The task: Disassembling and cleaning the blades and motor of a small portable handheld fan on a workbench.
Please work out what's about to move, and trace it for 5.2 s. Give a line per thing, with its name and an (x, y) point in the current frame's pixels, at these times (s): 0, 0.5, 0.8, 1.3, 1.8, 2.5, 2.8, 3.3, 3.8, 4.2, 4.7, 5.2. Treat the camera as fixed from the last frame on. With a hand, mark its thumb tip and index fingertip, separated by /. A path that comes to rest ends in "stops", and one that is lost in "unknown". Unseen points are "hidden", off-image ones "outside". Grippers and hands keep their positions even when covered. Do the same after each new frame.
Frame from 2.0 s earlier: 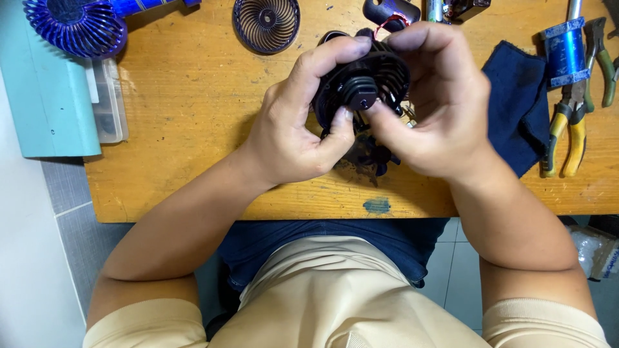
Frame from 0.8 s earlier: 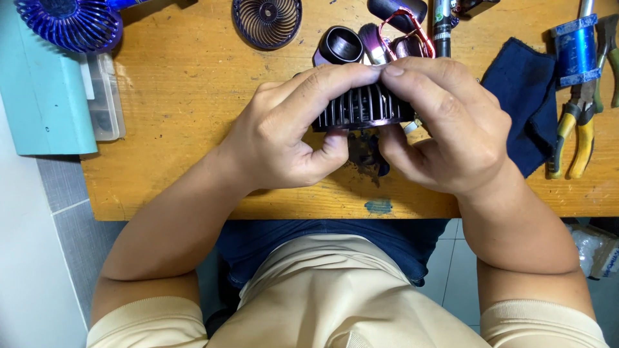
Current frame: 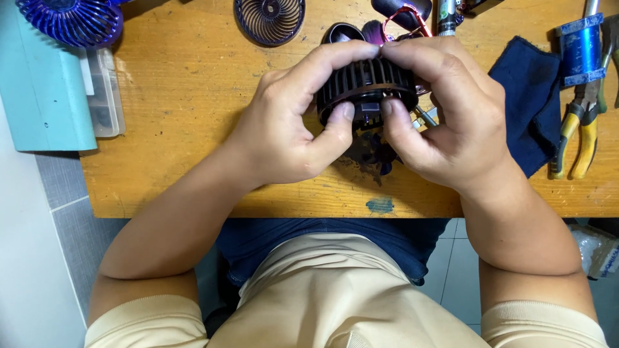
dark purple fan housing with handle: (367, 95) (355, 111) (350, 114) (349, 117) (353, 114) (346, 108) (364, 100) (370, 91) (369, 91) (371, 94) (374, 102) (378, 105)
left hand: (345, 109)/(373, 50) (335, 126)/(357, 83) (335, 128)/(358, 81) (333, 131)/(349, 88) (343, 106)/(356, 80) (337, 70)/(341, 34) (342, 62)/(356, 54) (331, 85)/(346, 67) (322, 83)/(354, 70) (335, 88)/(355, 76) (332, 96)/(352, 82) (331, 100)/(356, 83)
right hand: (388, 96)/(392, 49) (374, 118)/(370, 77) (371, 120)/(368, 79) (366, 124)/(362, 84) (377, 104)/(377, 87) (411, 136)/(363, 90) (412, 97)/(387, 82) (383, 90)/(387, 69) (374, 93)/(378, 66) (373, 99)/(379, 72) (377, 100)/(386, 82) (378, 117)/(384, 87)

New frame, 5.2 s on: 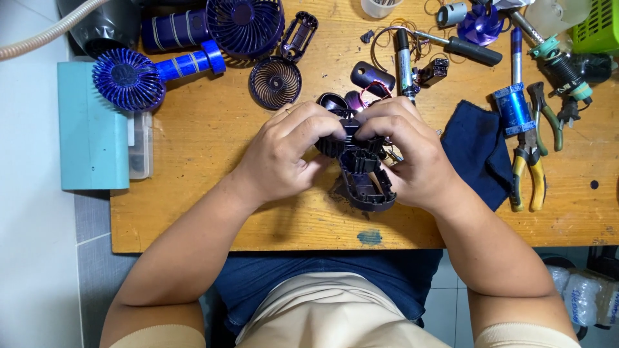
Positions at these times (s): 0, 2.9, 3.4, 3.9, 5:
dark purple fan housing with handle: (357, 150) (338, 174) (336, 173) (331, 173) (322, 167)
left hand: (323, 147)/(340, 134) (301, 142)/(296, 127) (302, 145)/(297, 127) (295, 145)/(299, 126) (324, 159)/(312, 150)
right hand: (357, 158)/(362, 137) (414, 182)/(418, 181) (356, 165)/(345, 157) (343, 159)/(342, 153) (350, 151)/(352, 150)

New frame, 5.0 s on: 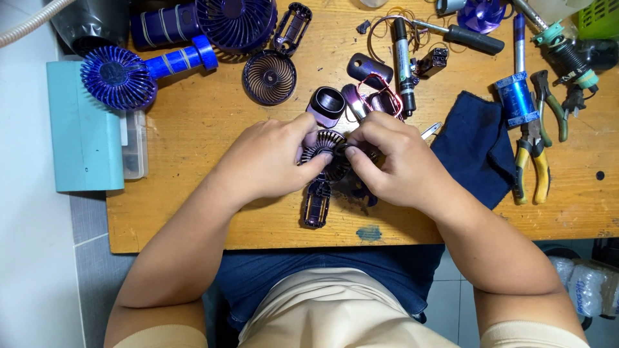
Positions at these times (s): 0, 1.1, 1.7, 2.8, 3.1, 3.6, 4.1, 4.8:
dark purple fan housing with handle: (322, 164) (350, 129) (345, 135) (348, 133) (350, 137) (348, 140) (344, 147) (340, 150)
left hand: (324, 157)/(312, 147) (327, 122)/(333, 99) (343, 145)/(342, 82) (343, 149)/(348, 96) (346, 153)/(356, 102) (345, 153)/(359, 106) (342, 159)/(360, 109) (342, 164)/(359, 111)
right hand: (351, 148)/(353, 146) (363, 133)/(364, 130) (358, 133)/(360, 127) (365, 134)/(367, 132) (368, 137)/(370, 132) (365, 136)/(367, 130) (358, 143)/(359, 138) (355, 146)/(358, 143)

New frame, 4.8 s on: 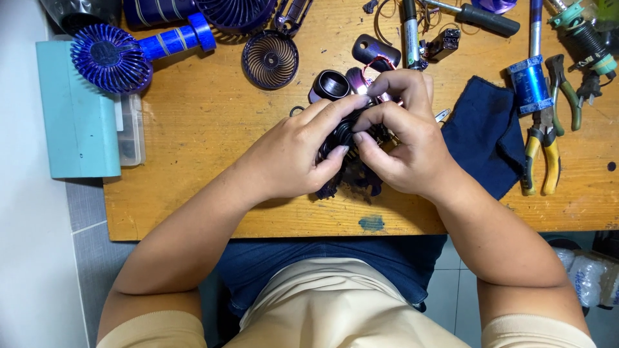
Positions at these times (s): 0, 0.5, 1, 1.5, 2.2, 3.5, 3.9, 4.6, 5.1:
dark purple fan housing with handle: (341, 135) (344, 135) (347, 128) (349, 124) (348, 121) (345, 138) (342, 143) stops
left hand: (344, 150)/(362, 94) (347, 148)/(366, 94) (347, 144)/(363, 92) (348, 139)/(363, 87) (346, 136)/(355, 82) (348, 149)/(365, 95) (345, 155)/(369, 103) stops
right hand: (357, 131)/(361, 128) (358, 130)/(362, 128) (359, 126)/(364, 121) (363, 125)/(367, 114) (369, 118)/(379, 115) (364, 128)/(359, 119) (363, 138)/(360, 126) (357, 141)/(364, 136) (356, 134)/(360, 134)

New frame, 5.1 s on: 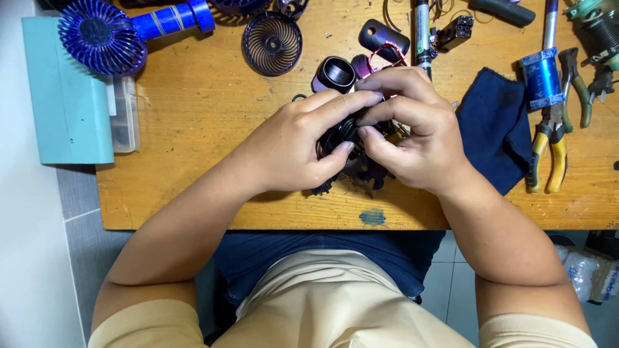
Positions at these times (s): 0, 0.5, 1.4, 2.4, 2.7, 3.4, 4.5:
dark purple fan housing with handle: (343, 133) (345, 126) (352, 107) (354, 118) (351, 106) (360, 115) (354, 129)
left hand: (349, 146)/(376, 95) (352, 133)/(376, 92) (341, 115)/(364, 67) (338, 129)/(366, 79) (339, 117)/(348, 60) (341, 133)/(353, 80) (335, 143)/(354, 107)
right hand: (361, 124)/(365, 125) (358, 124)/(364, 125) (352, 122)/(363, 100) (360, 117)/(367, 110) (369, 122)/(377, 83) (365, 131)/(374, 71) (371, 148)/(363, 99)

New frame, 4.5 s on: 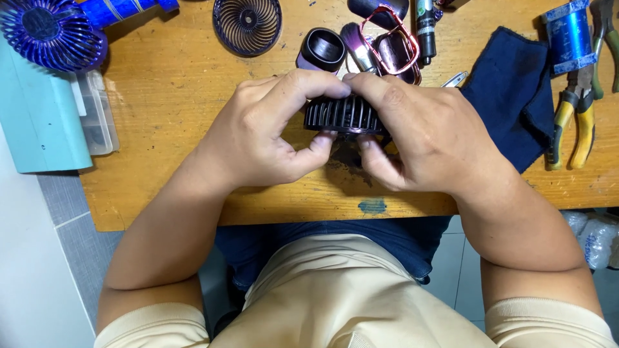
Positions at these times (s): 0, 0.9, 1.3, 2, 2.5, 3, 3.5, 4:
dark purple fan housing with handle: (344, 115) (344, 122) (347, 116) (348, 120) (350, 119) (355, 102) (350, 110) (343, 120)
left hand: (324, 132)/(341, 90) (325, 143)/(332, 99) (326, 136)/(336, 89) (328, 133)/(332, 97) (334, 128)/(338, 88) (342, 119)/(350, 71) (332, 125)/(348, 100) (324, 131)/(320, 122)
right hand: (365, 134)/(353, 79) (367, 133)/(354, 93) (367, 129)/(350, 87) (365, 133)/(362, 88) (368, 131)/(352, 72) (376, 110)/(371, 73) (365, 123)/(375, 102) (361, 132)/(383, 115)

